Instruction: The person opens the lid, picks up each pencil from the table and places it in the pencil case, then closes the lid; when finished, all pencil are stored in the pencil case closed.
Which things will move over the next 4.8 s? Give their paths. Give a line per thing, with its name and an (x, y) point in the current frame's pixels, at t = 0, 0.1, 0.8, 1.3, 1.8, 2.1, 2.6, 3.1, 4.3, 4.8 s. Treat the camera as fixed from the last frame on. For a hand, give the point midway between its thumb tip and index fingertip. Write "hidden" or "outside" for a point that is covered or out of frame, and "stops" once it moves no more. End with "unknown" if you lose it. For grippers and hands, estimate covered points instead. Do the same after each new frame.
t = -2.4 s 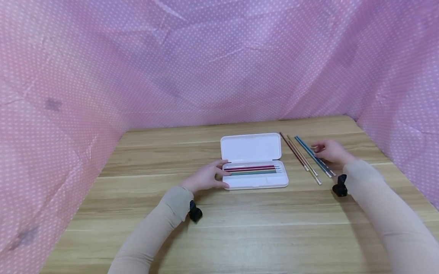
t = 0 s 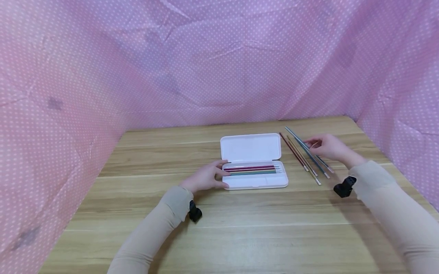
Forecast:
teal pencil: (309, 149) (307, 149) (281, 152) (263, 157) (256, 161) (254, 164) stops
right hand: (308, 148) (307, 147) (280, 152) (263, 159) (256, 163) (253, 166) (253, 167) (253, 166) (252, 165) (263, 160)

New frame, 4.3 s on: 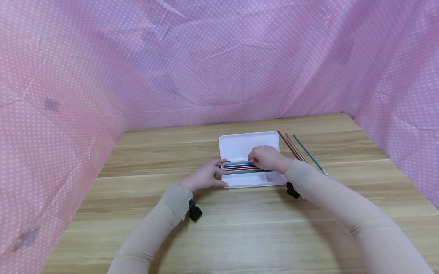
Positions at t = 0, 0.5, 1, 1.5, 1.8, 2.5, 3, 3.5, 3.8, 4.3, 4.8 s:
right hand: (251, 163) (261, 158) (275, 156) (291, 154) (300, 150) (311, 149) (307, 150) (307, 153) (308, 153) (310, 153) (307, 149)

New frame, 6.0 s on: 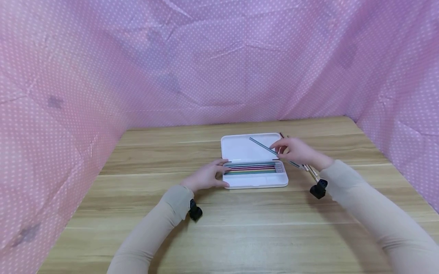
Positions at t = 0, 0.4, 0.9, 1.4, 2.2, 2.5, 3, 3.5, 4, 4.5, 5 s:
teal pencil: (276, 153) (267, 160) (257, 167) (253, 171) stops
right hand: (274, 153) (266, 161) (256, 169) (252, 172) (251, 173) (253, 171) (262, 164) (272, 162) (281, 158) (291, 153) (300, 149)

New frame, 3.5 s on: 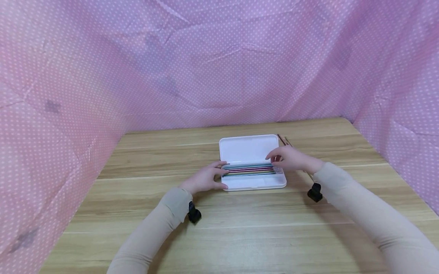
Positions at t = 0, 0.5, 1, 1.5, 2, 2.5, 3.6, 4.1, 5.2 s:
right hand: (270, 163) (278, 159) (288, 153) (297, 150) (300, 150) (299, 151) (297, 152) (298, 151) (301, 156)

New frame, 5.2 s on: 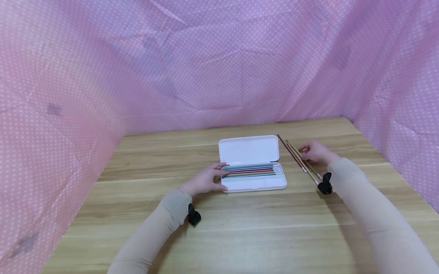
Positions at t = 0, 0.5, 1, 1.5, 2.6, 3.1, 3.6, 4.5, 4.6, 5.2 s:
yellow pencil: (303, 158) (308, 160) (307, 159) (304, 160) (284, 162) (278, 164) (266, 163) (252, 170) stops
right hand: (301, 156) (305, 156) (304, 155) (300, 155) (281, 159) (275, 162) (266, 164) (253, 172) (253, 171) (248, 174)

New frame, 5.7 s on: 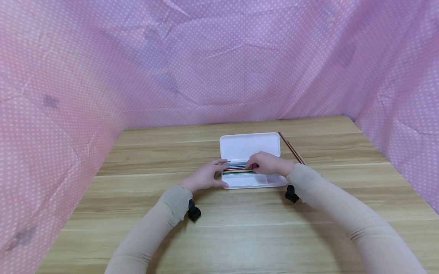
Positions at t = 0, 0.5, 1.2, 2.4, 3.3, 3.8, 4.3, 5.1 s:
right hand: (248, 171) (249, 172) (257, 170) (277, 166) (288, 162) (297, 156) (301, 154) (297, 156)

